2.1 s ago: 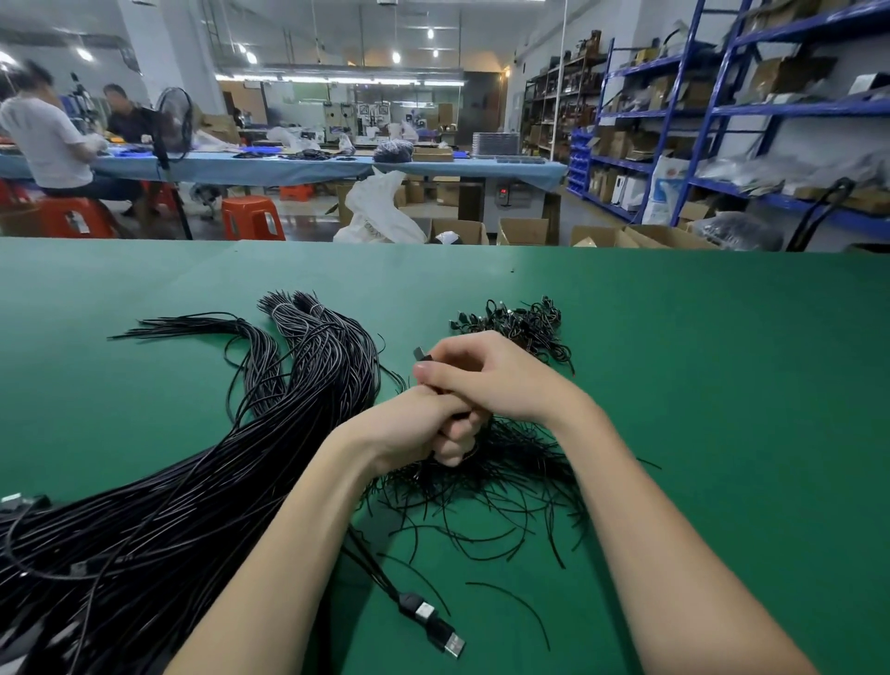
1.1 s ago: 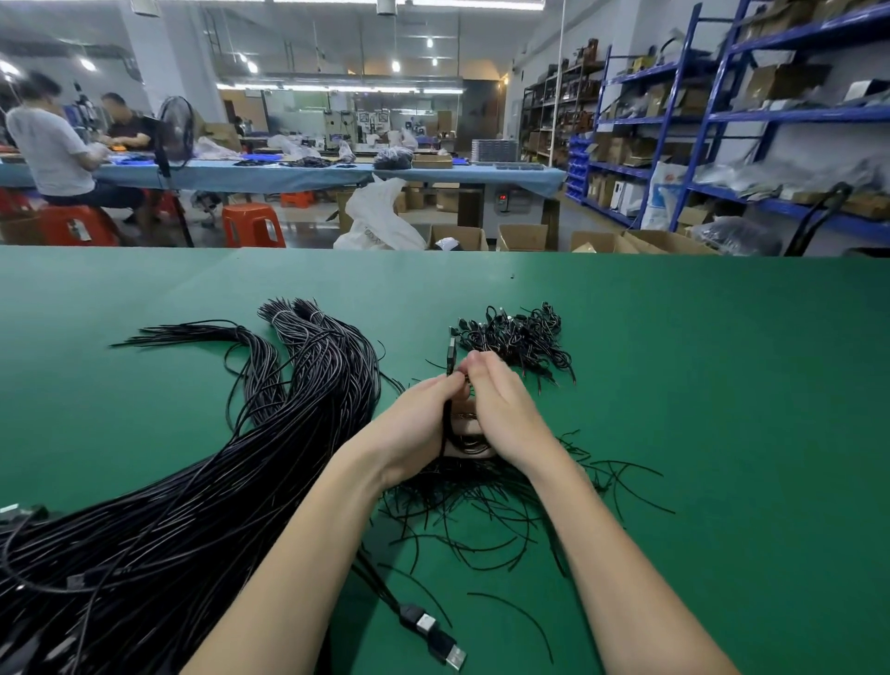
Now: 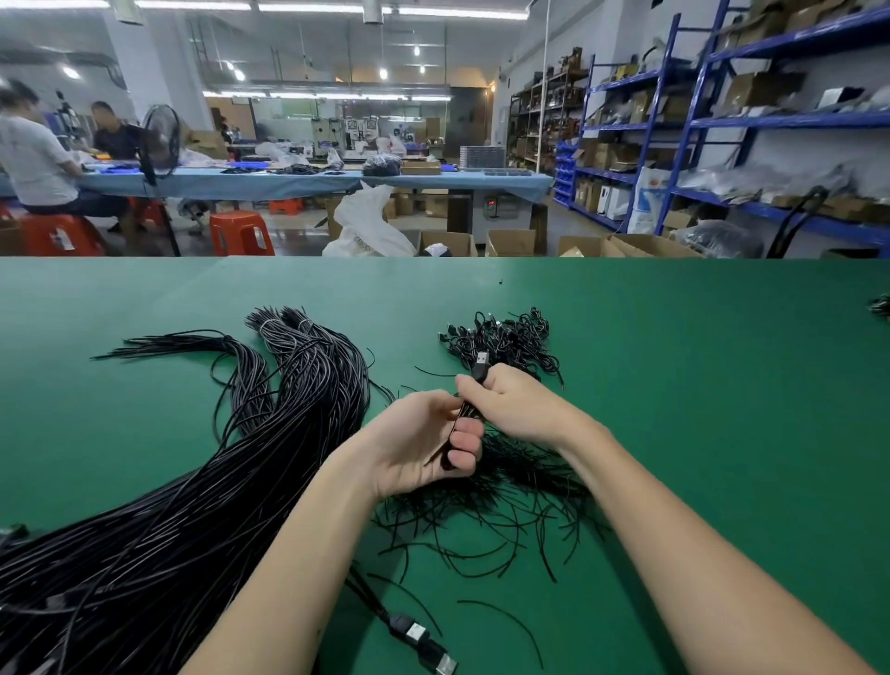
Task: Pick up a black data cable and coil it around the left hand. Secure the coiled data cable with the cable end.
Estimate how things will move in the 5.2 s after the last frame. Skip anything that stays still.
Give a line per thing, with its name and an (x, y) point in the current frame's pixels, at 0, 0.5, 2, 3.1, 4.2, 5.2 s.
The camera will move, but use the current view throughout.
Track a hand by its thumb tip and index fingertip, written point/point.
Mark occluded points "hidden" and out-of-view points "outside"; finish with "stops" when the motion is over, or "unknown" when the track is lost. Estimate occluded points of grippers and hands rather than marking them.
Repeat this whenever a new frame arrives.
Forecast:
black USB data cable: (466, 411) (472, 402) (481, 395) (491, 422) (470, 402) (477, 405)
right hand: (455, 380)/(500, 410) (448, 362)/(468, 400) (472, 408)/(474, 421) (495, 438)/(481, 437) (471, 402)/(467, 401) (483, 405)/(484, 406)

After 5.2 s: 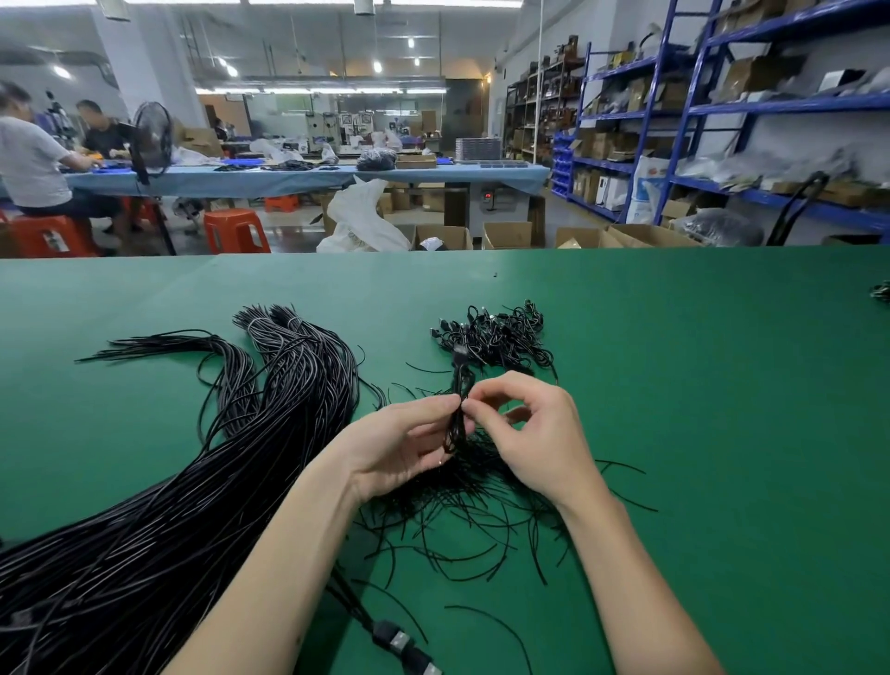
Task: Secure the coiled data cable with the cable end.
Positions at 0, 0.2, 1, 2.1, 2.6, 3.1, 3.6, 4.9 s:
black USB data cable: (459, 404) (461, 396) (453, 393) (451, 399) (445, 394) (441, 396) (438, 403) (446, 409)
left hand: (464, 406)/(474, 406) (467, 406)/(461, 396) (455, 396)/(459, 394) (456, 397)/(449, 390) (450, 393)/(445, 390) (447, 388)/(437, 390) (444, 398)/(442, 394) (454, 406)/(463, 408)
right hand: (466, 403)/(466, 405) (466, 403)/(466, 403) (459, 397)/(460, 403) (463, 395)/(456, 407) (446, 434)/(451, 440) (444, 445)/(446, 450) (457, 412)/(454, 427) (454, 404)/(455, 417)

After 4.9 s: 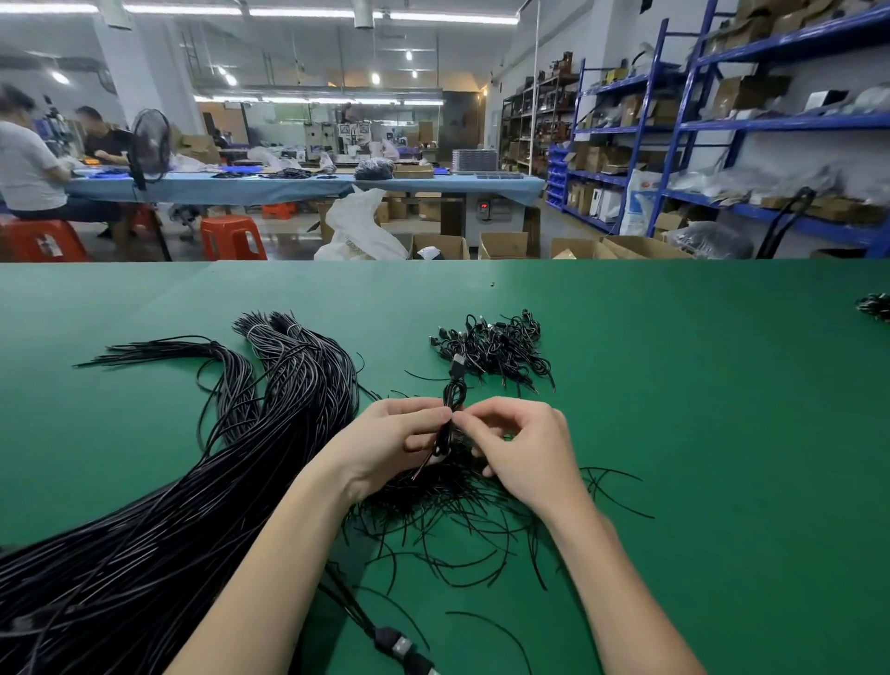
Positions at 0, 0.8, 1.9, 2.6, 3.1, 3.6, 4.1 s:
black USB data cable: (449, 416) (446, 416) (464, 409) (452, 409) (455, 411) (462, 381) (483, 354)
left hand: (456, 413)/(466, 415) (450, 421)/(458, 420) (468, 417)/(479, 404) (455, 412)/(463, 399) (456, 410)/(453, 400) (465, 371)/(454, 371) (488, 348)/(479, 344)
right hand: (457, 412)/(458, 424) (466, 416)/(464, 419) (472, 407)/(473, 429) (462, 414)/(459, 423) (458, 434)/(471, 453) (498, 435)/(491, 436) (505, 438)/(497, 439)

